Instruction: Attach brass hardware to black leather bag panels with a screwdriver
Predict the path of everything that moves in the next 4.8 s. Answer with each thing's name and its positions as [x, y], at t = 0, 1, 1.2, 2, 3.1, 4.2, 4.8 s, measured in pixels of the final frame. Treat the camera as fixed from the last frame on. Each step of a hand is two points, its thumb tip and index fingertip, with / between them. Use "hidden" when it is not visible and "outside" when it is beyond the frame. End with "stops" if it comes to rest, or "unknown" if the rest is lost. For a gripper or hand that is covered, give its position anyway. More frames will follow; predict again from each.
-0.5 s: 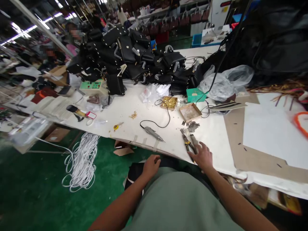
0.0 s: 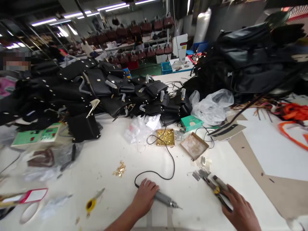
black leather handbag with plastic-wrapped handle: [182, 99] [182, 98] [187, 94] [182, 150] outside outside outside
grey electric screwdriver: [162, 198] [149, 171] stops
small yellow protective film strip: hidden hidden hidden hidden [165, 224] outside [199, 209]
right hand: [226, 205]/[221, 193] [182, 103]/[183, 99] [189, 96]/[190, 94] [198, 171]/[200, 166] outside outside outside

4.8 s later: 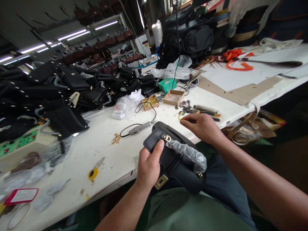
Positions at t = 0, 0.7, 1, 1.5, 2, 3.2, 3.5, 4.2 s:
black leather handbag with plastic-wrapped handle: [174, 159] [166, 154] [173, 162] [175, 173] [173, 168] [179, 178] [181, 176] [181, 175]
left hand: [162, 141]/[162, 135] [159, 150]/[161, 141] [185, 188]/[182, 151] [182, 150]/[181, 145] [179, 147]/[177, 147] [187, 155]/[185, 155] [188, 154]/[185, 155] [190, 153]/[187, 156]
right hand: [182, 122]/[181, 125] [167, 164]/[166, 143] [193, 165]/[181, 151] [193, 149]/[189, 148] [187, 147]/[185, 150] [190, 140]/[189, 136] [187, 139]/[187, 139] [188, 138]/[187, 137]

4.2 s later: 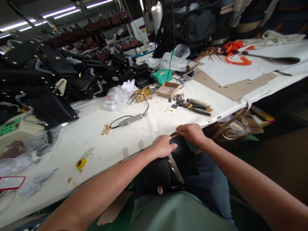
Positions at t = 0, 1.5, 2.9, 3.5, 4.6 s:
black leather handbag with plastic-wrapped handle: [167, 167] [218, 153] [224, 128] [225, 124] [223, 125]
left hand: [177, 146]/[174, 149] [221, 130]/[218, 130] [214, 114]/[214, 112] [211, 105]/[210, 108] [212, 105]/[213, 104]
right hand: [177, 131]/[178, 130] [218, 111]/[220, 114] [219, 115]/[217, 117] [217, 112]/[218, 115] [214, 112]/[213, 110]

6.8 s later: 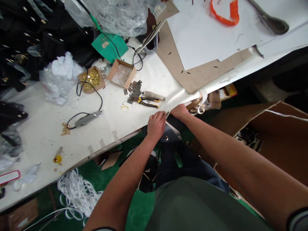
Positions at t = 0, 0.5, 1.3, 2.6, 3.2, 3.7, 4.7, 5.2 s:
black leather handbag with plastic-wrapped handle: [170, 132] [170, 131] [169, 131] [168, 130] [165, 133] [164, 134] [166, 133] [167, 133]
tape-wrapped metal punch tool: [154, 96] [154, 96] [154, 96] [152, 94] [168, 103] [165, 114] [169, 111] [172, 109]
right hand: [168, 110]/[166, 105] [165, 113]/[171, 112] [166, 113]/[170, 111] [156, 98]/[156, 95] [157, 104]/[161, 104] [153, 114]/[158, 117] [154, 116]/[158, 120] [158, 112]/[163, 115]

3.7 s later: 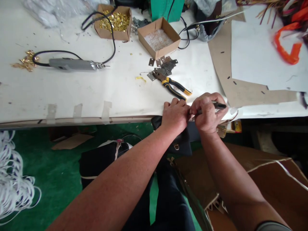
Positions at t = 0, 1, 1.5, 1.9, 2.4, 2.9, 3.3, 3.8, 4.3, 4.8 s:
black leather handbag with plastic-wrapped handle: [178, 138] [180, 138] [181, 139] [182, 137] [183, 139] [186, 136] [191, 136] [194, 138] [183, 144] [128, 198]
tape-wrapped metal punch tool: [209, 108] [226, 107] [214, 108] [227, 107] [249, 106] [220, 86] [205, 84] stops
left hand: [191, 113]/[187, 114] [191, 114]/[189, 113] [192, 115]/[190, 112] [190, 114]/[188, 113] [192, 115]/[189, 112] [192, 117]/[189, 110] [190, 116]/[190, 108] [187, 115]/[192, 106] [188, 103]/[190, 101] [142, 164]/[153, 152]
right hand: [203, 98]/[203, 108] [215, 98]/[215, 109] [209, 99]/[212, 108] unknown

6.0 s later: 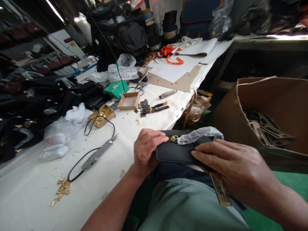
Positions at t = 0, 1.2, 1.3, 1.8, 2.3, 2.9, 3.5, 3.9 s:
black leather handbag with plastic-wrapped handle: [188, 153] [178, 163] [176, 163] [177, 152] [184, 150] [179, 146] [179, 147] [181, 153]
left hand: [166, 144]/[169, 140] [171, 159]/[167, 145] [172, 161]/[171, 155] [187, 168]/[189, 157] [186, 167]/[188, 157] [184, 170]/[186, 156] [183, 171]/[186, 158] [178, 163]/[179, 158]
right hand: [205, 161]/[192, 158] [183, 158]/[185, 160] [183, 159]/[185, 161] [195, 160]/[195, 160] [194, 158]/[197, 166] [190, 158]/[191, 170] [191, 159]/[192, 171] [191, 164]/[191, 170]

